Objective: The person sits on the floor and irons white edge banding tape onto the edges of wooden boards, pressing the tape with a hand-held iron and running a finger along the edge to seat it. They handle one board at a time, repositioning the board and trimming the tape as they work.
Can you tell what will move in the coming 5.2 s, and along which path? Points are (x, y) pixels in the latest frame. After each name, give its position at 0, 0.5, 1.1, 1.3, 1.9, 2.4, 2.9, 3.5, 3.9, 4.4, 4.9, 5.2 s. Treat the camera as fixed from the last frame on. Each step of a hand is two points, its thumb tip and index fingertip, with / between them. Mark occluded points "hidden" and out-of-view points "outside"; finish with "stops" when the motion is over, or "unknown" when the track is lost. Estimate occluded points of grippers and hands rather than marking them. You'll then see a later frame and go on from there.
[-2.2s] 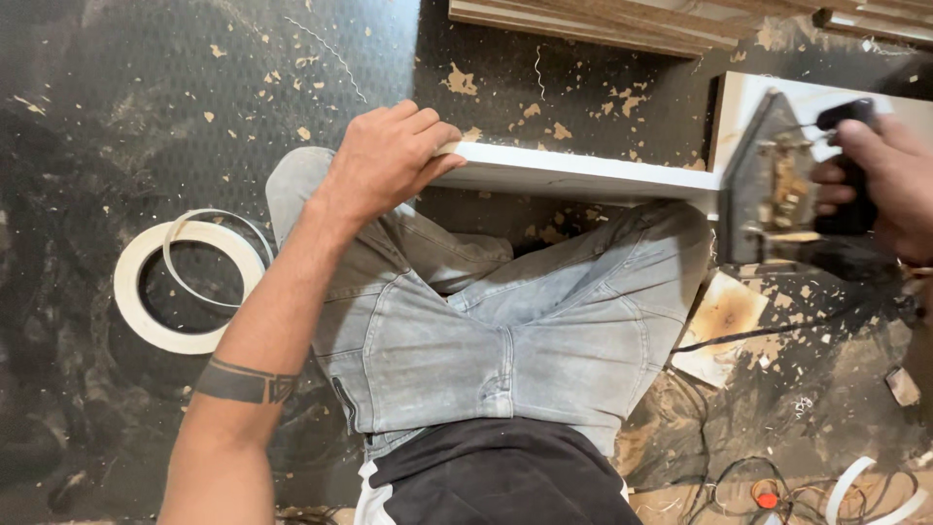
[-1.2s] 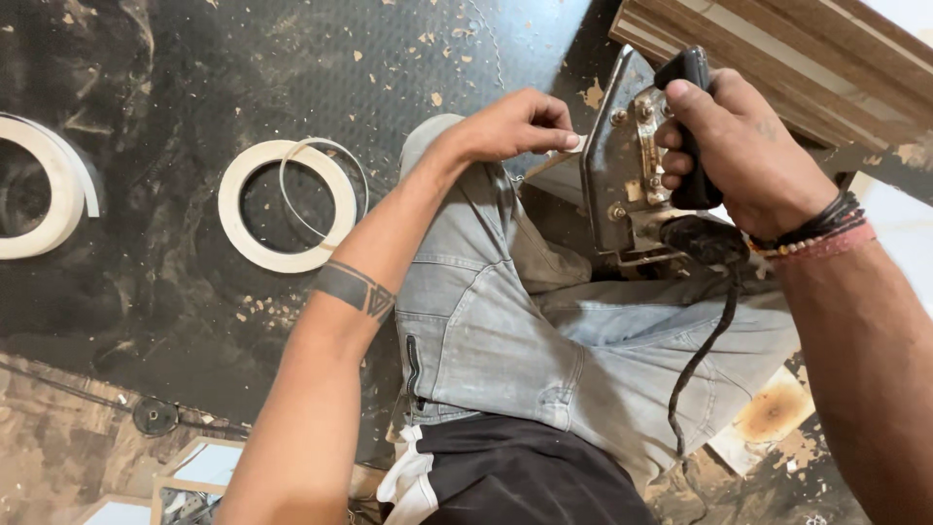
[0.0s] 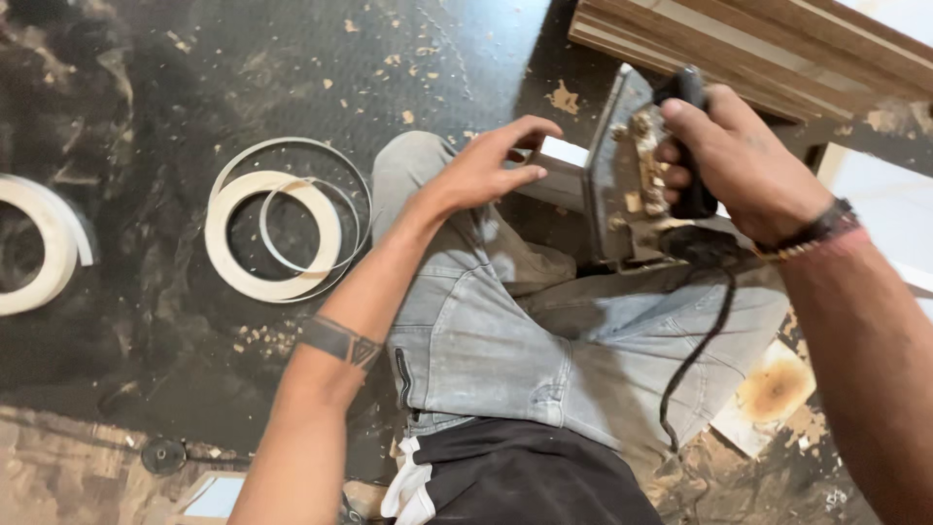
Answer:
metal clothes iron with black handle: (641, 172) (849, 255) (661, 177) (776, 232) (803, 412) (778, 403) stops
white marble-pattern board: (571, 168) (719, 217) (797, 247) (712, 222) (677, 237) (714, 245) (757, 238) (710, 230) (635, 207) (744, 237) (688, 226) (621, 205)
left hand: (543, 175)/(557, 128) (550, 163)/(552, 140) (529, 164)/(535, 130) (528, 167)/(534, 141) (489, 167)/(492, 147) (494, 167)/(499, 149) (518, 168)/(526, 141) (601, 117)/(562, 125) (799, 238)/(814, 150) (546, 195)/(543, 148) (511, 182)/(483, 148) (456, 169)/(431, 127)
right hand: (673, 110)/(674, 122) (915, 208)/(901, 212) (680, 119)/(680, 139) (827, 186)/(823, 208) (854, 381)/(844, 390) outside (544, 152)/(567, 93) (799, 182)/(786, 210) (813, 188)/(788, 226) (553, 177)/(568, 128) (932, 258)/(902, 217) (784, 303)/(782, 309)

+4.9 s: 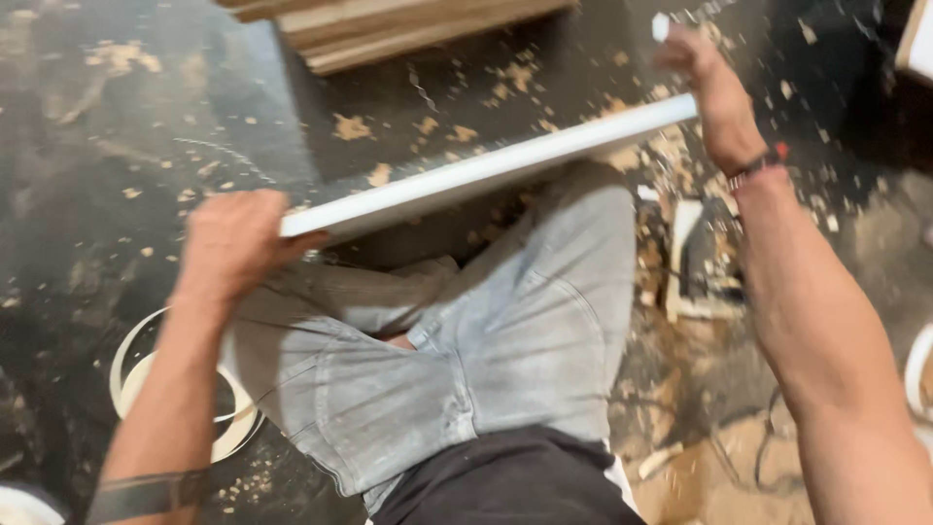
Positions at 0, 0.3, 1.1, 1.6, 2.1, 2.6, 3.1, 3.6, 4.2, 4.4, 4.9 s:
white marble-pattern board: (493, 172) (451, 179) (455, 186) (400, 197) (501, 170) (476, 181) (551, 163) (430, 202) (462, 168) (462, 168) (456, 182)
flat slotted metal scraper blade: hidden hidden (647, 192) (539, 192) (465, 146) (319, 149) (454, 106) (590, 88) (427, 65) (439, 75) (656, 56)
left hand: (317, 237)/(265, 228) (276, 251)/(221, 235) (352, 240)/(321, 203) (526, 226)/(518, 168) (469, 112)/(490, 75) (419, 172)/(452, 167) (566, 140)/(568, 140) (692, 86)/(724, 43) (432, 77)/(434, 58) (439, 95)/(434, 51) (294, 237)/(266, 211)
right hand: (706, 64)/(677, 35) (650, 168)/(658, 171) (656, 176)/(663, 167) (570, 162)/(579, 149) (705, 71)/(678, 73) (717, 91)/(653, 98) (714, 96)/(657, 101) (740, 117)/(684, 91) (492, 109)/(497, 55) (445, 97)/(435, 51) (570, 133)/(536, 129)

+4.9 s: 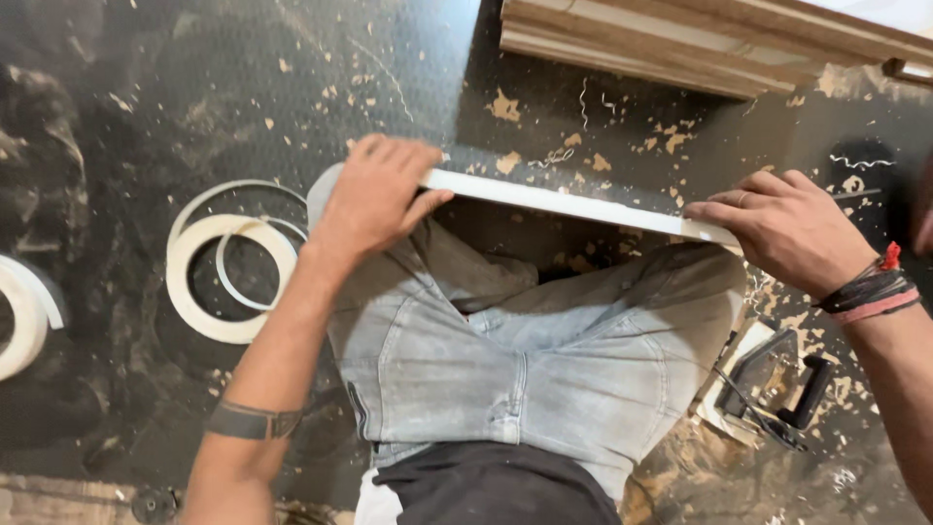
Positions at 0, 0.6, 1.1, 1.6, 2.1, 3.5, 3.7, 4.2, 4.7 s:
white marble-pattern board: (612, 214) (595, 211) (530, 200) (481, 202) (612, 212) (919, 324) (931, 325) (926, 331) outside
flat slotted metal scraper blade: (845, 195) (806, 173) (666, 142) (521, 110) (664, 341) (604, 422) stops
left hand: (445, 190)/(432, 154) (447, 189)/(419, 141) (452, 187)/(406, 125) (445, 190)/(372, 100) (419, 196)/(421, 161) (528, 232)/(530, 200) (461, 244)/(461, 222) (473, 261)/(473, 242) (474, 262)/(473, 245)
right hand: (726, 222)/(692, 203) (692, 210)/(651, 195) (563, 187)/(526, 171) (426, 152)/(398, 134) (659, 325)/(656, 328) (775, 304)/(779, 278) (801, 314)/(814, 288) (808, 317)/(812, 287) (808, 302)/(815, 266)

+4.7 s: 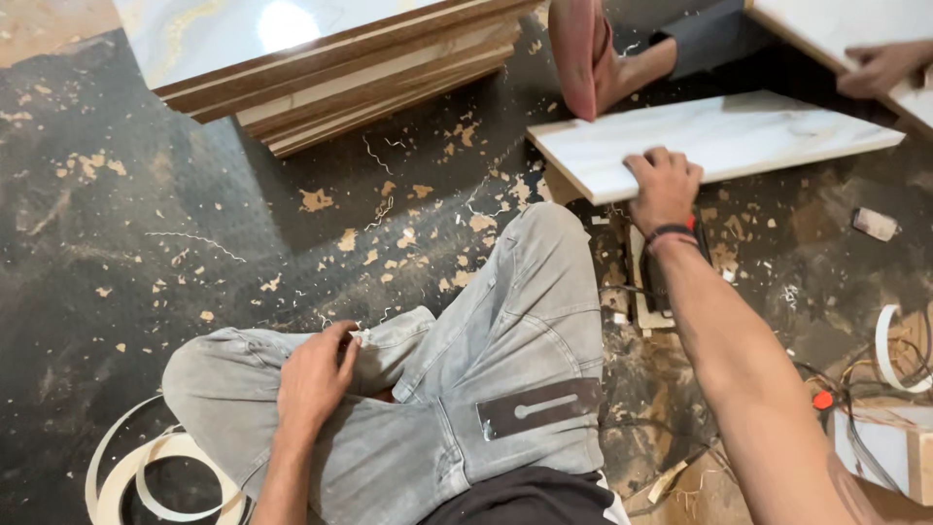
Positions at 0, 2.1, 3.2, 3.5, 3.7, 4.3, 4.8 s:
metal clothes iron with black handle: (653, 277) (653, 277) (653, 277) (653, 277) (653, 277) (653, 277) (676, 268)
white marble-pattern board: (714, 140) hidden (677, 120) stops
white marble-pattern board: (860, 36) (352, 204) (424, 215) (430, 222) (420, 226) (389, 245) (403, 241)
loose white edge banding strip: (163, 467) (142, 477) (346, 279) (380, 236) (379, 234) (384, 240) (405, 232)
left hand: (356, 342)/(350, 328) (210, 455)/(197, 441) (270, 306)/(280, 289) (215, 298)/(217, 274) (213, 294)/(209, 277) (537, 198)/(542, 182) (564, 187)/(567, 178)
right hand: (638, 185)/(620, 157) (450, 165)/(436, 149) (462, 252)/(447, 223) (562, 183)/(543, 156) (558, 180)/(541, 162) (563, 194)/(557, 154) (686, 236)/(702, 230)

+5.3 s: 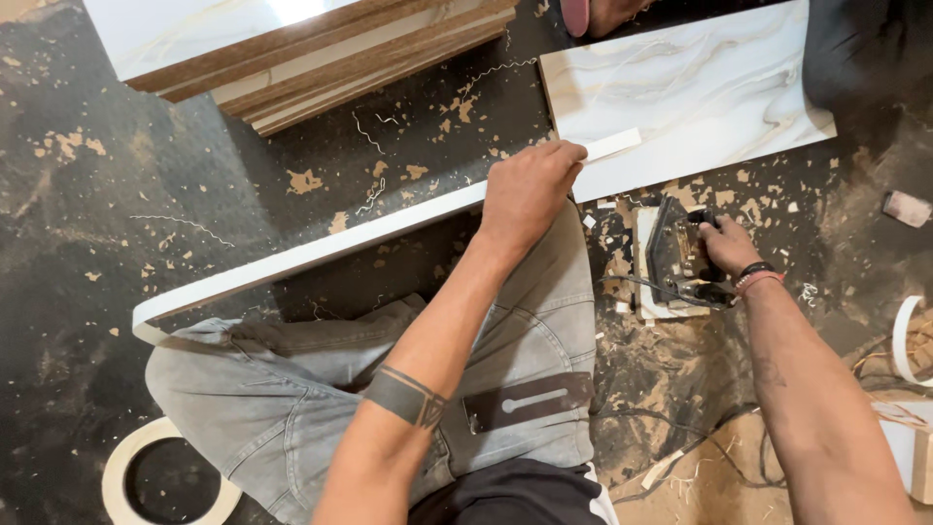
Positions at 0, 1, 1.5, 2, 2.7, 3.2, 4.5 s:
metal clothes iron with black handle: (682, 255) (659, 130) (499, 174) (674, 117) (416, 191) (678, 115) (332, 222)
white marble-pattern board: (394, 230) (398, 227) (335, 245) (390, 219) (385, 226) (393, 221) (292, 247)
loose white edge banding strip: (386, 227) (371, 232) (237, 287) (241, 283) (160, 318) (148, 322) outside
left hand: (580, 166)/(580, 158) (583, 162)/(574, 150) (431, 214)/(430, 207) (433, 212)/(422, 209) (354, 240)/(340, 233) (358, 239)/(344, 234) (191, 286)/(173, 283)
right hand: (693, 214)/(691, 219) (672, 61)/(692, 59) (496, 119)/(521, 97) (699, 33)/(726, 24) (412, 143)/(442, 126) (703, 37)/(737, 19) (325, 161)/(354, 139)

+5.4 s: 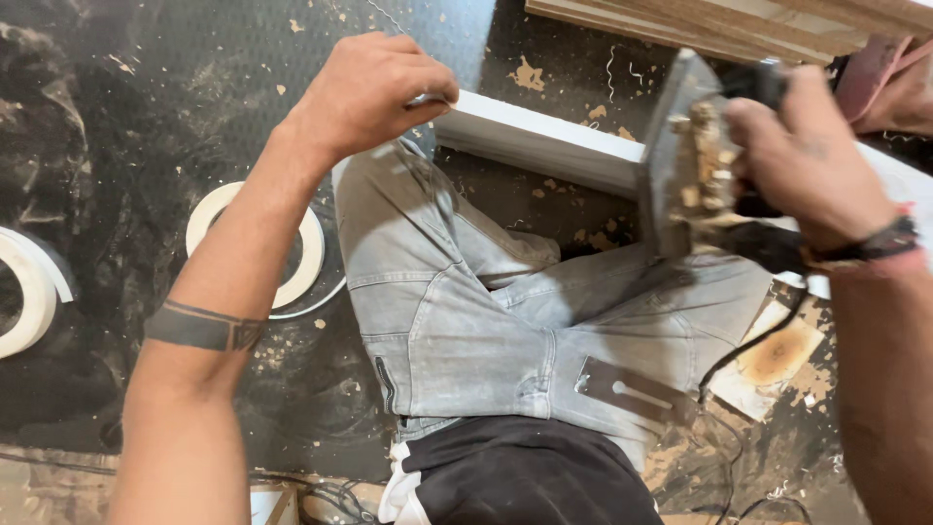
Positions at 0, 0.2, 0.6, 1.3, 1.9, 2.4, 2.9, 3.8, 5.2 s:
metal clothes iron with black handle: (700, 160) (613, 136) (499, 96) (482, 92) (482, 95) (621, 142) (929, 307) (781, 361) (781, 361)
white marble-pattern board: (612, 160) (539, 139) (448, 120) (441, 128) (441, 128) (548, 139) (612, 180) (626, 176) (658, 177)
loose white edge banding strip: (313, 306) (309, 265) (241, 270) (235, 250) (165, 172) stops
left hand: (441, 107)/(443, 98) (441, 102)/(439, 93) (435, 73)/(434, 56) (449, 64)/(440, 67) (353, 99)/(351, 63) (456, 104)/(456, 62) (399, 119)/(408, 91) (412, 116)/(414, 96) (490, 40)/(478, 58)
right hand: (733, 105)/(759, 102) (633, 68)/(667, 61) (503, 10)/outside (496, 3)/outside (487, 3)/outside (649, 86)/(683, 82) outside (864, 167)/(842, 167) (810, 191)/(796, 165)

